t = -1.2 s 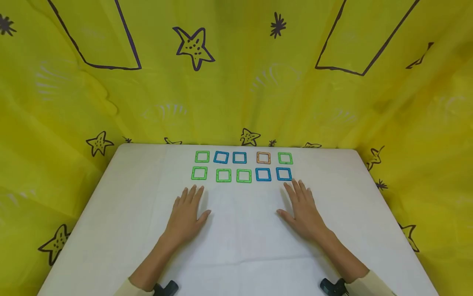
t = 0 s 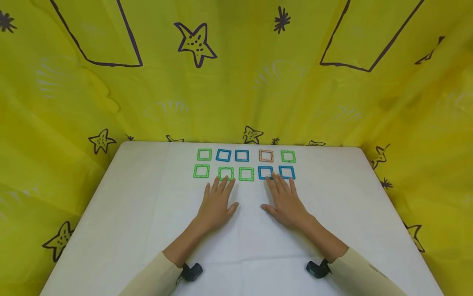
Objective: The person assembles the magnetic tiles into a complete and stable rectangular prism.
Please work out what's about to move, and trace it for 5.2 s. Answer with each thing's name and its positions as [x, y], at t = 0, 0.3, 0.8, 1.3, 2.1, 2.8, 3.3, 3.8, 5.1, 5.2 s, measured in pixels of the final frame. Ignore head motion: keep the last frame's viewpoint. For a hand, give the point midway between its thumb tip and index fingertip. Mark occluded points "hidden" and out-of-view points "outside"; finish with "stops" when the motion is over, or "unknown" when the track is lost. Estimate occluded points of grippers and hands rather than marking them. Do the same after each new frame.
green square magnetic tile: [246, 174] [246, 174] [246, 174] [246, 176] [244, 180] [244, 181] [244, 182] [245, 184] [242, 190] [242, 190]
blue square magnetic tile: [265, 173] [265, 173] [265, 173] [265, 175] [263, 181] [260, 182] [261, 183] [261, 185] [258, 190] [258, 190]
left hand: [240, 191] [249, 192] [255, 194] [256, 197] [256, 201] [252, 198] [251, 199] [244, 191] stops
right hand: [268, 192] [265, 191] [262, 191] [262, 194] [261, 201] [260, 193] [261, 185] [262, 185] [260, 190] [260, 190]

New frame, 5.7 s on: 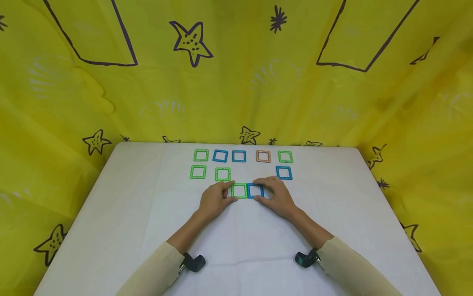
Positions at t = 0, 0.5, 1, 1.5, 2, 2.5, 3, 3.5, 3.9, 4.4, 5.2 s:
green square magnetic tile: [222, 174] [222, 174] [222, 174] [222, 174] [223, 174] [222, 177] [221, 179] [221, 180] [222, 180] [222, 179] [227, 183]
left hand: [239, 190] [239, 189] [237, 189] [226, 178] [225, 174] [226, 177] [223, 177] [225, 180] [225, 180] [226, 182] [231, 185]

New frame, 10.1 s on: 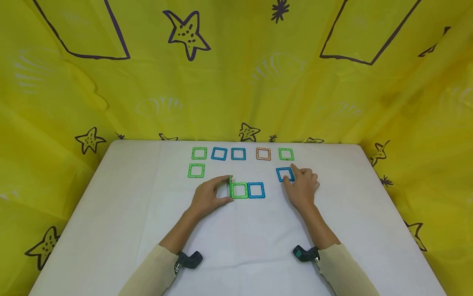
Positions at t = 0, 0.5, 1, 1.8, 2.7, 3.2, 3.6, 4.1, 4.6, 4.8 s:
blue square magnetic tile: [285, 174] [284, 175] [281, 178] [281, 178] [267, 177] [253, 186] [250, 186] [246, 189] [242, 191] [242, 191]
right hand: [294, 170] [289, 172] [288, 170] [286, 170] [276, 177] [263, 184] [261, 186] [257, 188] [253, 190] [253, 191]

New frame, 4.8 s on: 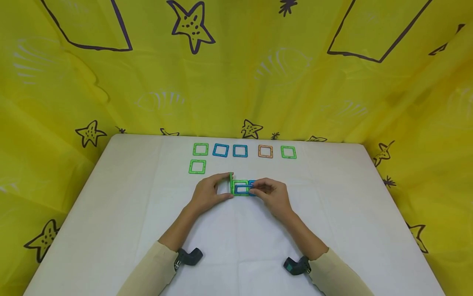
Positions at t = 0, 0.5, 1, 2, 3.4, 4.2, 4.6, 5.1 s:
right hand: [254, 189] [254, 191] [253, 191] [252, 191] [258, 182] [275, 163] [285, 155] [290, 151]

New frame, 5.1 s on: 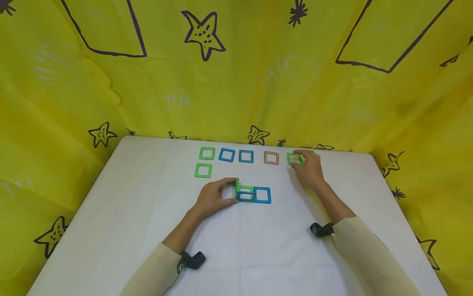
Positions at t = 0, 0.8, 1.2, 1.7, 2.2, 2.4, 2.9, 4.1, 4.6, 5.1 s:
green square magnetic tile: [295, 160] [294, 159] [295, 159] [288, 160] [284, 166] [282, 168] [277, 176] [269, 192] [266, 195] [264, 197]
right hand: [296, 157] [301, 158] [302, 158] [299, 159] [295, 164] [293, 167] [288, 175] [280, 193] [277, 196] [275, 198]

